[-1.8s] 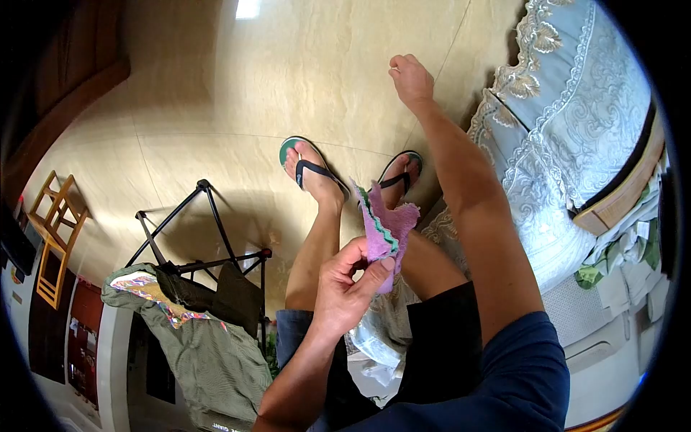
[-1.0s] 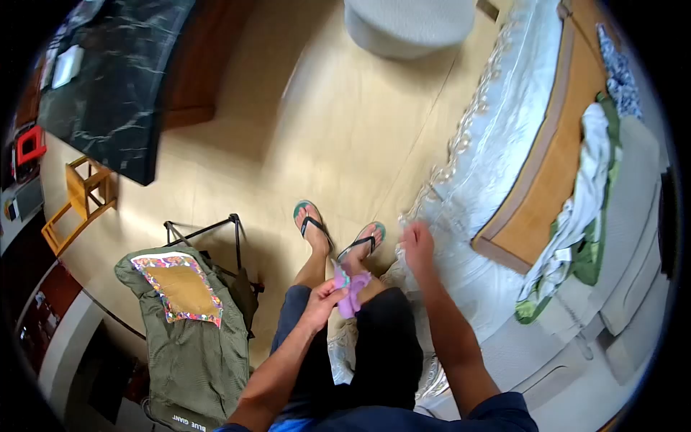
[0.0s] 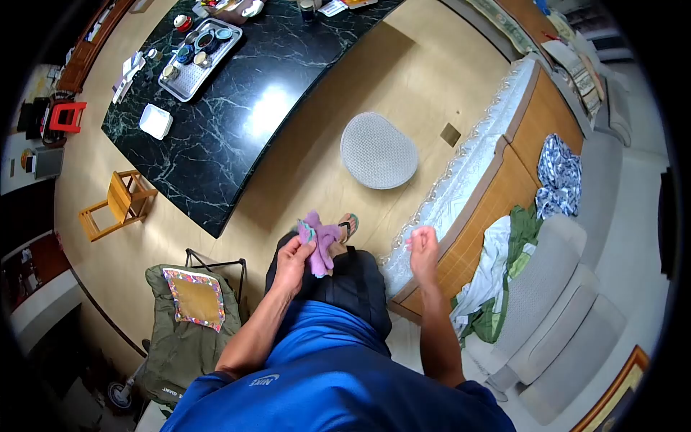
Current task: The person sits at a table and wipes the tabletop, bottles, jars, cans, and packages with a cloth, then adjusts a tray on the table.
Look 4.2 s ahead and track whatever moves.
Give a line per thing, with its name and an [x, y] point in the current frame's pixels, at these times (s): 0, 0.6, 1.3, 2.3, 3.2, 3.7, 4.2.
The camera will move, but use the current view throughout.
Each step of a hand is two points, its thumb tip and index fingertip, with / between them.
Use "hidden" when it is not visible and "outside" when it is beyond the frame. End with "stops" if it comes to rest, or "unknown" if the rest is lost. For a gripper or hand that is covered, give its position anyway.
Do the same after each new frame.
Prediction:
purple and green cloth: [318, 243] [290, 118] [188, 133] [286, 108] [348, 91] [272, 119] [288, 127]
white lidded food box: [155, 121] [155, 121] [155, 121] [261, 77] [320, 60] [243, 98] [249, 95]
left hand: [312, 242]/[317, 238] [280, 116]/[288, 113] [169, 130]/[178, 128] [265, 103]/[266, 102] [323, 80]/[324, 82] [254, 108]/[262, 108] [265, 113]/[272, 112]
right hand: [413, 233]/[413, 235] [364, 81]/[367, 83] [318, 61]/[321, 62] [293, 31]/[296, 28] [379, 30]/[377, 32] [390, 77]/[388, 78] [371, 103]/[370, 99]

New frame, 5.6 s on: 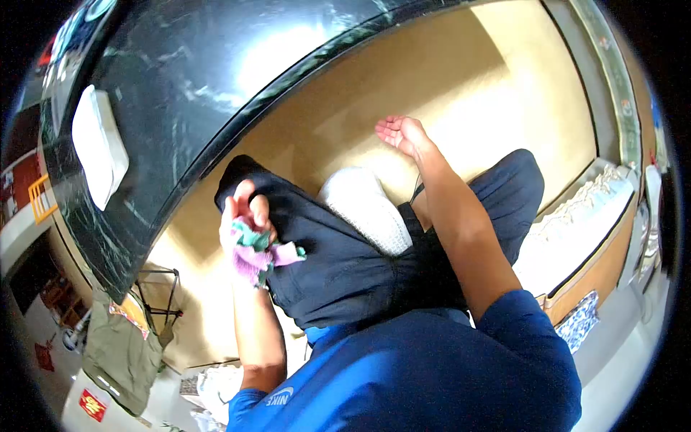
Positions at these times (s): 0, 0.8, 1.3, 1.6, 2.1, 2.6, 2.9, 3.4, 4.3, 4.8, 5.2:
purple and green cloth: [260, 253] [269, 250] [256, 265] [245, 285] [236, 314] [240, 299] [237, 303] [232, 324] [332, 222] [311, 233] [298, 231]
left hand: [223, 198]/[249, 183] [228, 211]/[256, 191] [215, 228]/[234, 210] [201, 244]/[215, 231] [187, 289]/[193, 273] [184, 283]/[188, 261] [185, 288]/[187, 263] [187, 301]/[192, 285] [299, 189]/[314, 176] [302, 237]/[315, 211] [257, 241]/[265, 225]
right hand: [392, 120]/[384, 118] [79, 172]/[82, 160] [62, 205]/[88, 193] [382, 106]/[382, 99] [382, 157]/[380, 144] [367, 148]/[360, 129] [369, 133]/[367, 121] [342, 155]/[341, 155] [323, 205]/[325, 195] [286, 208]/[287, 203] [310, 179]/[306, 162]

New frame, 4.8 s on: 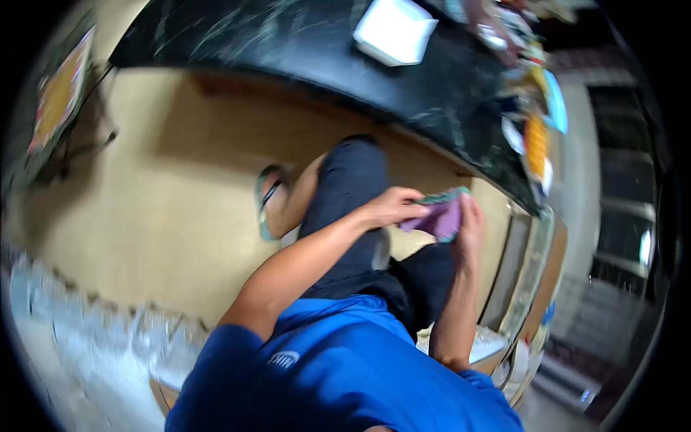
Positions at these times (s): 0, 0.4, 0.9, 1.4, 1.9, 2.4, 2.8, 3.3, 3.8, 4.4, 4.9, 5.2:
purple and green cloth: [436, 215] [450, 208] [474, 143] [470, 68] [461, 70] [492, 154] [469, 115] [471, 127] [528, 161] [494, 155] [495, 167] [501, 176]
small blue bottle with metal cap: [506, 104] [506, 104] [506, 104] [506, 104] [506, 104] [506, 104] [506, 104] [506, 104] [510, 107] [483, 133] [481, 143] [500, 171]
left hand: [425, 213]/[428, 209] [431, 193]/[429, 191] [468, 113]/[470, 102] [449, 94]/[443, 91] [446, 92]/[439, 91] [450, 96]/[441, 95] [445, 85]/[439, 84] [497, 85]/[489, 76] [527, 125]/[522, 109] [505, 147]/[502, 127] [508, 147]/[497, 143] [527, 177]/[519, 160]
right hand: [467, 196]/[457, 195] [481, 198]/[478, 192] [480, 131]/[491, 131] [463, 54]/[482, 58] [448, 64]/[457, 51] [486, 141]/[499, 136] [461, 107]/[472, 89] [462, 126]/[465, 112] [539, 167]/[536, 154] [505, 149]/[493, 132] [508, 158]/[491, 143] [511, 157]/[502, 139]

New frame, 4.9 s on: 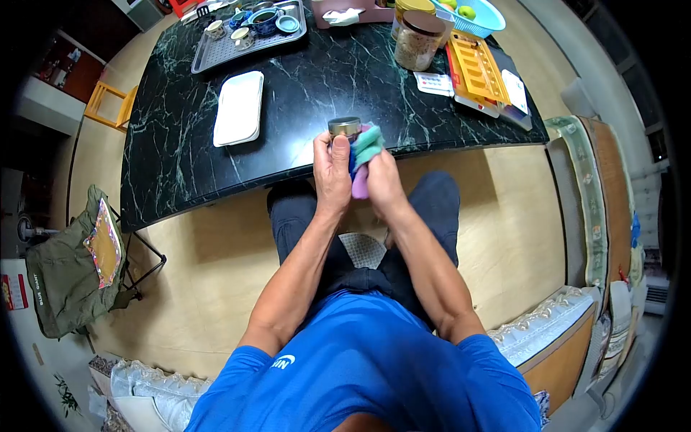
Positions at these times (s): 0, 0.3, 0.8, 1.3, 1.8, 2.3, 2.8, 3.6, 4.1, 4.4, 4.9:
purple and green cloth: [366, 157] [382, 159] [385, 159] [389, 158] [377, 158] [389, 154] [391, 168] [367, 167] [372, 158] [375, 142] [385, 154]
small blue bottle with metal cap: [345, 143] [370, 158] [372, 174] [374, 181] [365, 188] [369, 177] [378, 151] [346, 157] [351, 151] [367, 173] [373, 170]
left hand: [337, 138]/[346, 135] [359, 155]/[366, 135] [398, 182]/[373, 154] [389, 188]/[379, 164] [349, 150]/[375, 154] [352, 136]/[382, 150] [381, 151]/[368, 136] [347, 149]/[350, 140] [355, 151]/[353, 139] [390, 192]/[368, 149] [388, 184]/[374, 148]
right hand: [369, 137]/[348, 137] [378, 132]/[352, 125] [380, 133]/[362, 130] [391, 136]/[366, 136] [384, 133]/[357, 141] [407, 128]/[376, 136] [396, 137]/[377, 134] [368, 159]/[359, 164] [380, 145]/[358, 147] [378, 138]/[359, 142] [383, 138]/[364, 140]

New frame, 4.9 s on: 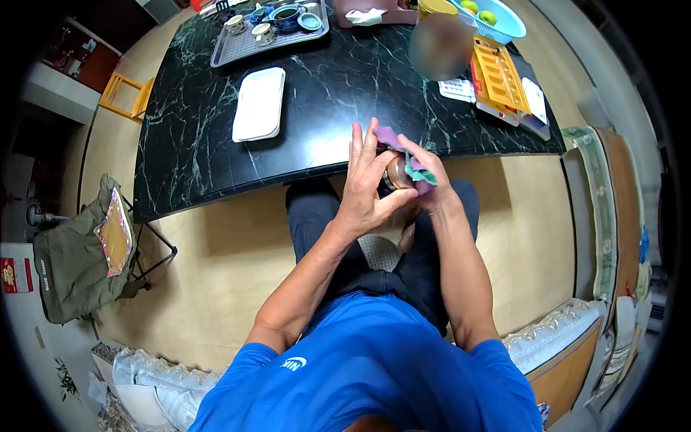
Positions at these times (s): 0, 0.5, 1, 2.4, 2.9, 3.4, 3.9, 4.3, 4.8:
purple and green cloth: [408, 159] [401, 207] [373, 182] [394, 120] [377, 57] [359, 42] [339, 73] [393, 115] [404, 113]
small blue bottle with metal cap: [395, 174] [381, 172] [351, 154] [324, 105] [331, 105] [321, 87] [301, 83] [307, 46] [304, 44]
left hand: [410, 189]/[398, 152] [412, 191]/[388, 152] [327, 129]/[347, 124] [352, 104]/[310, 86] [345, 114]/[327, 96] [339, 100]/[315, 83] [321, 91]/[293, 83] [322, 54]/[298, 48] [370, 59]/[340, 41]
right hand: [406, 142]/[387, 143] [380, 153]/[362, 155] [385, 161]/[365, 157] [377, 118]/[393, 96] [362, 56]/[378, 40] [341, 39]/[359, 24] [319, 87]/[324, 64] [380, 123]/[388, 96] [384, 118]/[400, 92]

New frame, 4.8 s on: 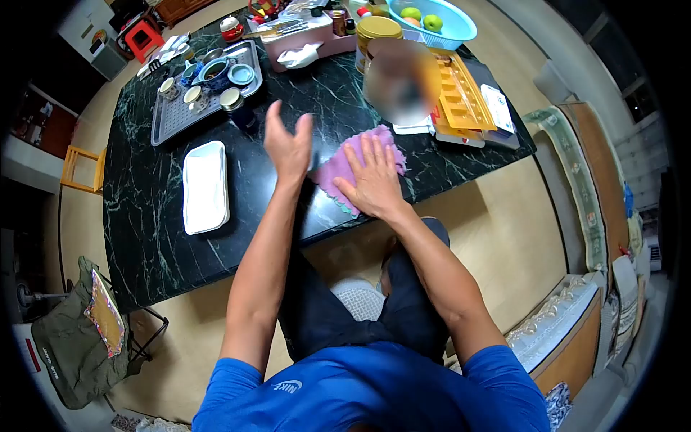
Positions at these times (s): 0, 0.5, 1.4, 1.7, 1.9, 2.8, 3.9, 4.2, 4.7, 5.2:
purple and green cloth: [357, 168] [382, 176] [340, 97] [341, 162] [361, 179] [343, 229] [371, 220] [347, 247] [361, 196] [333, 250]
clear jar with brown lid: [396, 79] [388, 70] [273, 169] [269, 168] [270, 172] [308, 223] [322, 254] [317, 224] [323, 253] [304, 247]
left hand: [309, 116]/[273, 101] [408, 91]/[363, 60] [304, 193]/[254, 166] [292, 190]/[253, 167] [285, 196]/[258, 169] [333, 267]/[296, 214] [301, 297]/[311, 217] [284, 256]/[278, 199] [289, 285]/[301, 209] [286, 283]/[286, 212]
right hand: [337, 180]/[350, 144] [337, 194]/[347, 156] [325, 96]/[338, 77] [343, 158]/[331, 149] [385, 163]/[360, 154] [333, 235]/[347, 183] [361, 229]/[334, 206] [337, 246]/[359, 190] [348, 193]/[319, 189] [337, 251]/[329, 197]

